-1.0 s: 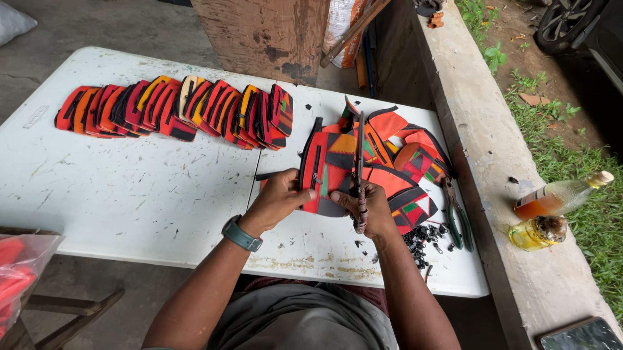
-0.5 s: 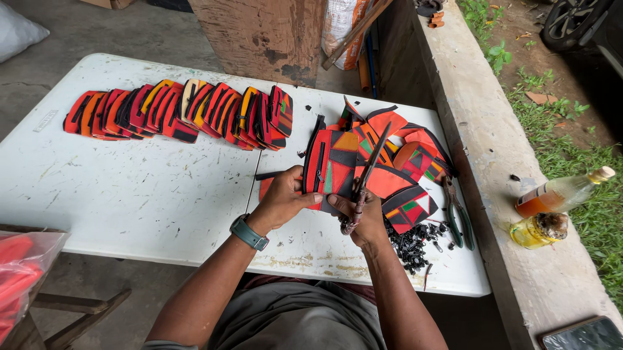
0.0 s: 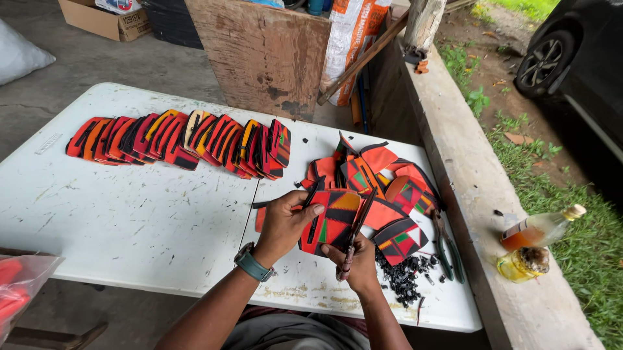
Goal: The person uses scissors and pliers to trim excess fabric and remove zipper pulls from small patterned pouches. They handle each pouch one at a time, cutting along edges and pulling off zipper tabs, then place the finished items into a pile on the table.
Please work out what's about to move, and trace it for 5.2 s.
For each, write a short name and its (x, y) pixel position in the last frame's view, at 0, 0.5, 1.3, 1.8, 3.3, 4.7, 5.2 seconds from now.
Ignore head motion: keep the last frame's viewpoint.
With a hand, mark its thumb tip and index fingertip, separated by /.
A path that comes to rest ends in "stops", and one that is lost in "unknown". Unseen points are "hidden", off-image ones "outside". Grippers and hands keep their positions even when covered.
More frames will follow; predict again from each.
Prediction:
large scissors with wrapped handles: (354, 233) (354, 244) (359, 253) (356, 255) (405, 262) (357, 234) (357, 234)
red patterned zippered pouch panel: (331, 222) (318, 235) (305, 261) (305, 261) (307, 220) (288, 290) (302, 296)
left hand: (322, 208)/(319, 202) (317, 203)/(319, 206) (333, 233)/(342, 215) (333, 232)/(343, 213) (316, 250)/(319, 246) (301, 261)/(292, 236) (291, 283)/(280, 265)
right hand: (324, 247)/(331, 244) (336, 248)/(339, 252) (350, 267)/(359, 275) (348, 264)/(351, 268) (419, 280)/(421, 256) (425, 281)/(432, 280) (391, 262)/(394, 264)

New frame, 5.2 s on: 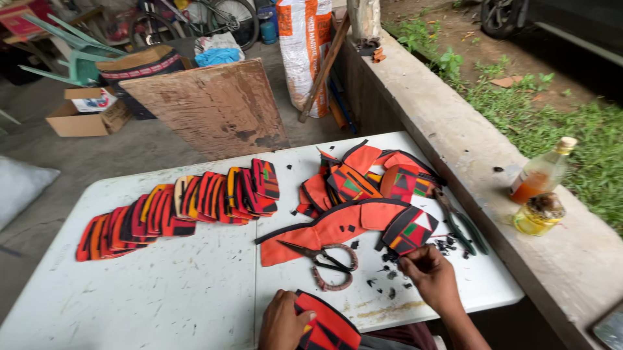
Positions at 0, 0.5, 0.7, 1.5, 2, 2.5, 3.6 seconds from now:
red patterned zippered pouch panel: (327, 325) (309, 294) (308, 288) (295, 298) (291, 302) (292, 307) (317, 335)
small black zipper slider: hidden (330, 256) (323, 249) (316, 254) (311, 258) (310, 261) hidden
left hand: (313, 316)/(296, 301) (306, 264)/(304, 251) (308, 251)/(309, 249) (306, 257)/(302, 253) (308, 264)/(303, 262) (308, 269)/(305, 265) (284, 277)/(286, 276)
right hand: (404, 260)/(409, 261) (341, 256)/(338, 252) (330, 247)/(327, 242) (320, 249)/(321, 228) (318, 261)/(313, 236) (319, 262)/(309, 235) (365, 293)/(365, 277)

